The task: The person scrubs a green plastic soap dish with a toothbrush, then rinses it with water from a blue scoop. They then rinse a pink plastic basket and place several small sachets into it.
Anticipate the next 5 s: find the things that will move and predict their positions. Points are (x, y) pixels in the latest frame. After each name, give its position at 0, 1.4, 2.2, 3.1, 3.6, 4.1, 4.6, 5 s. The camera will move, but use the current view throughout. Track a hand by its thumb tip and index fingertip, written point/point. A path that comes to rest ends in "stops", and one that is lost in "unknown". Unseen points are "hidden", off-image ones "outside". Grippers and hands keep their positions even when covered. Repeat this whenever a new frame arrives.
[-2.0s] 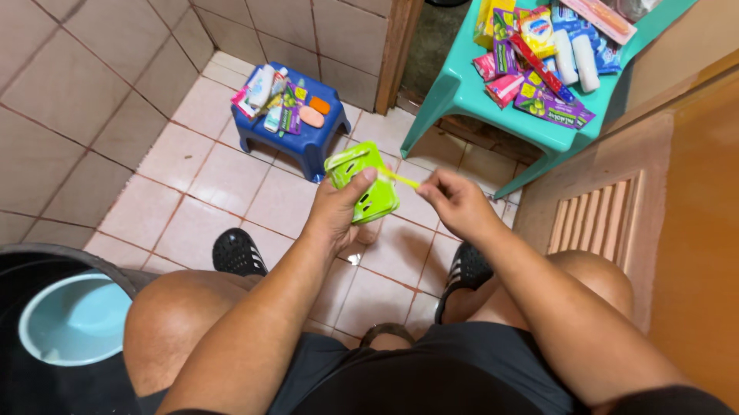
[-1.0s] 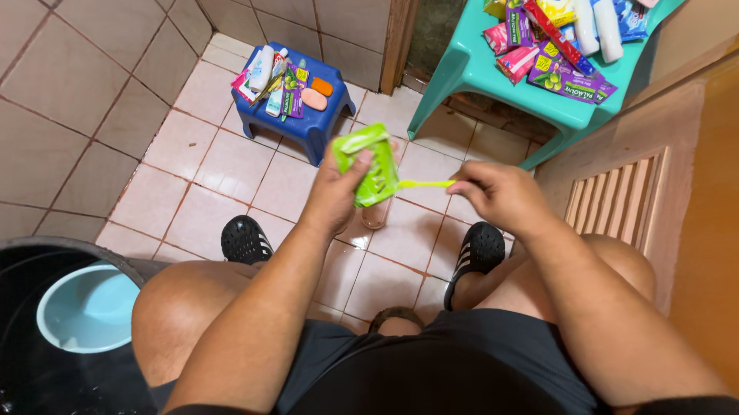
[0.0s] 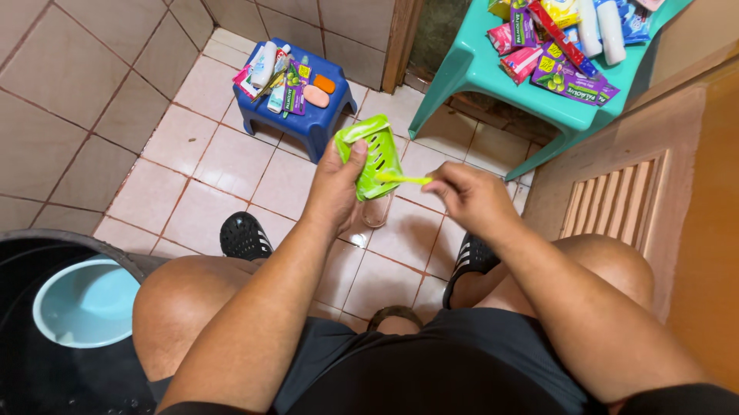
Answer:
green plastic soap dish: (371, 157) (390, 172) (377, 179) (367, 190) (369, 191) (374, 177) (367, 175) (363, 170)
yellow toothbrush: (411, 180) (425, 161) (409, 173) (395, 186) (400, 182) (415, 187) (417, 188) (411, 165)
left hand: (360, 140)/(368, 127) (391, 175)/(392, 148) (395, 190)/(385, 165) (356, 144)/(388, 133) (374, 154)/(385, 134) (379, 161)/(388, 150) (375, 158)/(381, 150) (369, 162)/(372, 145)
right hand: (428, 183)/(434, 180) (438, 175)/(443, 175) (423, 179)/(430, 177) (412, 202)/(414, 195) (415, 193)/(420, 187) (431, 188)/(432, 188) (429, 188)/(437, 188) (428, 176)/(433, 185)

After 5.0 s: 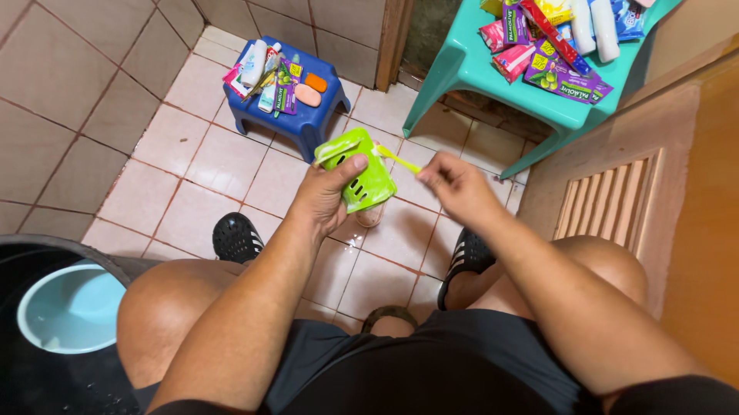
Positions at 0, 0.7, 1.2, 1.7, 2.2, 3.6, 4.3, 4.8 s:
green plastic soap dish: (357, 169) (347, 157) (366, 157) (374, 163) (371, 167) (376, 196) (379, 196) (380, 205)
yellow toothbrush: (405, 164) (411, 176) (411, 157) (424, 152) (408, 169) (424, 156) (409, 175) (407, 172)
left hand: (362, 161)/(366, 144) (358, 148)/(351, 122) (379, 154)/(364, 129) (388, 179)/(373, 166) (382, 181)/(367, 168) (359, 149)/(406, 177) (367, 153)/(400, 169) (367, 160)/(409, 187)
right hand: (422, 175)/(428, 183) (422, 189)/(429, 199) (423, 169)/(429, 178) (435, 161)/(441, 163) (427, 173)/(430, 177) (446, 165)/(451, 162) (422, 181)/(431, 177) (430, 180)/(434, 176)

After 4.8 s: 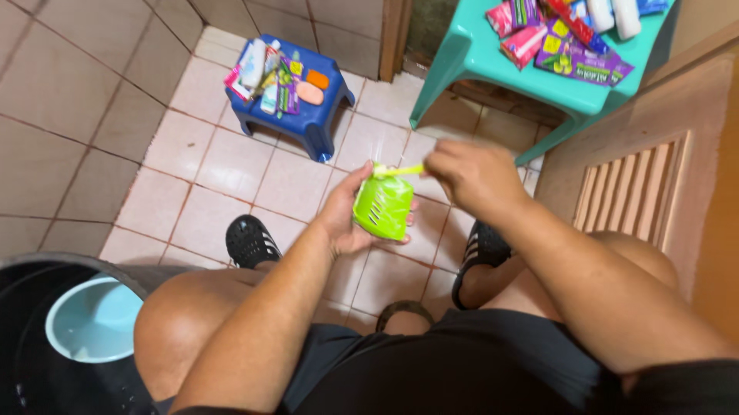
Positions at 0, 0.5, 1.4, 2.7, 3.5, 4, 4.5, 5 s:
green plastic soap dish: (383, 206) (384, 223) (379, 184) (383, 175) (377, 158) (354, 153) (352, 179) (233, 184)
yellow toothbrush: (409, 171) (412, 182) (419, 167) (411, 175) (407, 200) (379, 198) (384, 175) (245, 165)
left hand: (367, 161)/(412, 186) (385, 186)/(408, 213) (373, 185)/(371, 138) (370, 158)/(358, 137) (366, 150)/(371, 137) (324, 146)/(346, 125) (341, 178)/(344, 170) (183, 280)/(162, 282)
right hand: (434, 178)/(438, 174) (434, 178)/(439, 179) (425, 176)/(440, 174) (429, 189)/(438, 191) (427, 206)/(442, 206) (397, 213)/(406, 226) (380, 192)/(387, 186) (256, 199)/(264, 207)

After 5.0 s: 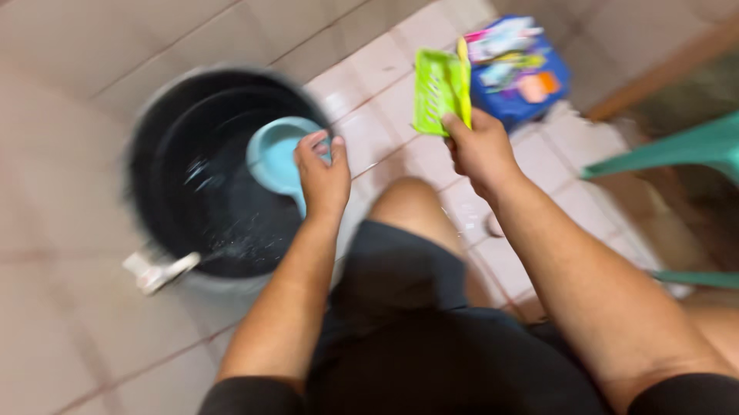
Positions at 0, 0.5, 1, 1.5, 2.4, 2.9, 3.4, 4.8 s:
green plastic soap dish: (441, 92) (304, 112) (315, 129) (399, 100) (517, 177) (499, 185) (508, 176) (482, 170)
yellow toothbrush: (465, 83) (341, 91) (343, 100) (428, 77) (540, 171) (522, 189) (526, 184) (384, 126)
light blue water scoop: (284, 154) (294, 155) (275, 151) (282, 100) (566, 114) (563, 120) (578, 121) (249, 142)
left hand: (340, 141)/(320, 132) (324, 173)/(297, 196) (312, 176)/(311, 183) (298, 132)/(307, 157) (499, 141)/(472, 146) (490, 148)/(477, 148) (493, 153)/(482, 149) (271, 171)/(265, 182)
right hand: (449, 117)/(448, 129) (336, 126)/(333, 133) (341, 134)/(341, 138) (420, 113)/(415, 118) (523, 187)/(515, 182) (505, 198)/(497, 201) (513, 184)/(503, 187) (388, 136)/(386, 139)

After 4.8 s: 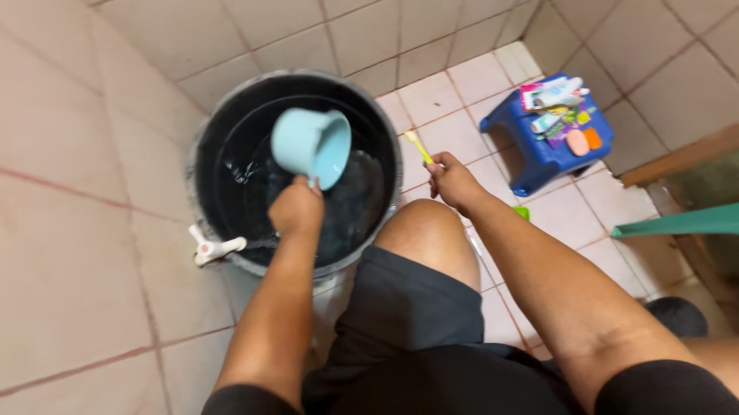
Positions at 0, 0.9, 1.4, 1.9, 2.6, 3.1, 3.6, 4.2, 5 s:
yellow toothbrush: (425, 156) (513, 198) (529, 230) (516, 227) (513, 235) (513, 229) (509, 219) (384, 165) (539, 208)
light blue water scoop: (311, 146) (440, 92) (527, 150) (519, 154) (527, 152) (531, 152) (547, 138) (279, 122) (526, 134)
left hand: (315, 179)/(306, 189) (415, 126)/(392, 154) (503, 162)/(481, 167) (501, 165)/(480, 170) (504, 167)/(483, 170) (504, 174)/(487, 171) (501, 162)/(492, 161) (276, 164)/(274, 184) (499, 150)/(480, 156)
right hand: (428, 164)/(424, 167) (504, 185)/(502, 185) (510, 189)/(505, 186) (503, 208)/(497, 203) (507, 200)/(499, 200) (506, 195)/(495, 194) (504, 218)/(503, 218) (368, 177)/(368, 178) (540, 204)/(537, 198)

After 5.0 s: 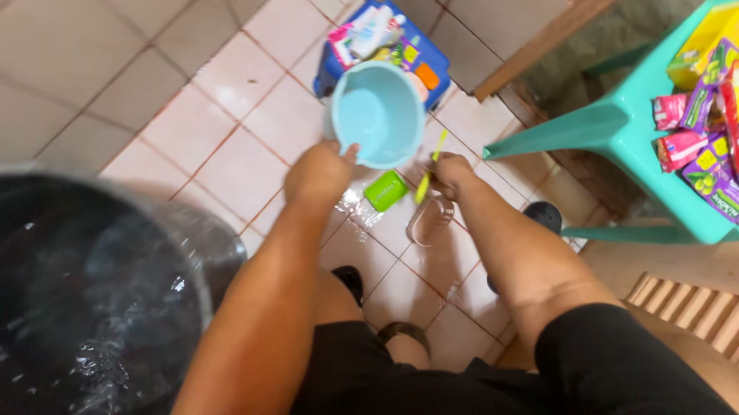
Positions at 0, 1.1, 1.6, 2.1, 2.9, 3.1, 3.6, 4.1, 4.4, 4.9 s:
yellow toothbrush: (431, 167) (417, 62) stops
light blue water scoop: (378, 114) (353, 113) (179, 117) (156, 258) (416, 128) (474, 143) (520, 157) (535, 166) (542, 181) (531, 190)
left hand: (354, 146)/(340, 155) (337, 137)/(334, 148) (173, 260)/(188, 252) (119, 317)/(69, 325) (388, 146)/(396, 139) (442, 145)/(448, 159) (431, 192)/(437, 197) (442, 186)/(450, 186) (436, 187)/(442, 194) (434, 192)/(443, 200)
right hand: (431, 160)/(427, 152) (373, 172)/(343, 185) (253, 208)/(248, 195) (194, 272)/(208, 277) (409, 236)/(403, 230) (433, 220)/(430, 211) (451, 199)/(447, 193) (457, 181)/(454, 179) (460, 182)/(459, 177) (452, 188)/(450, 183)

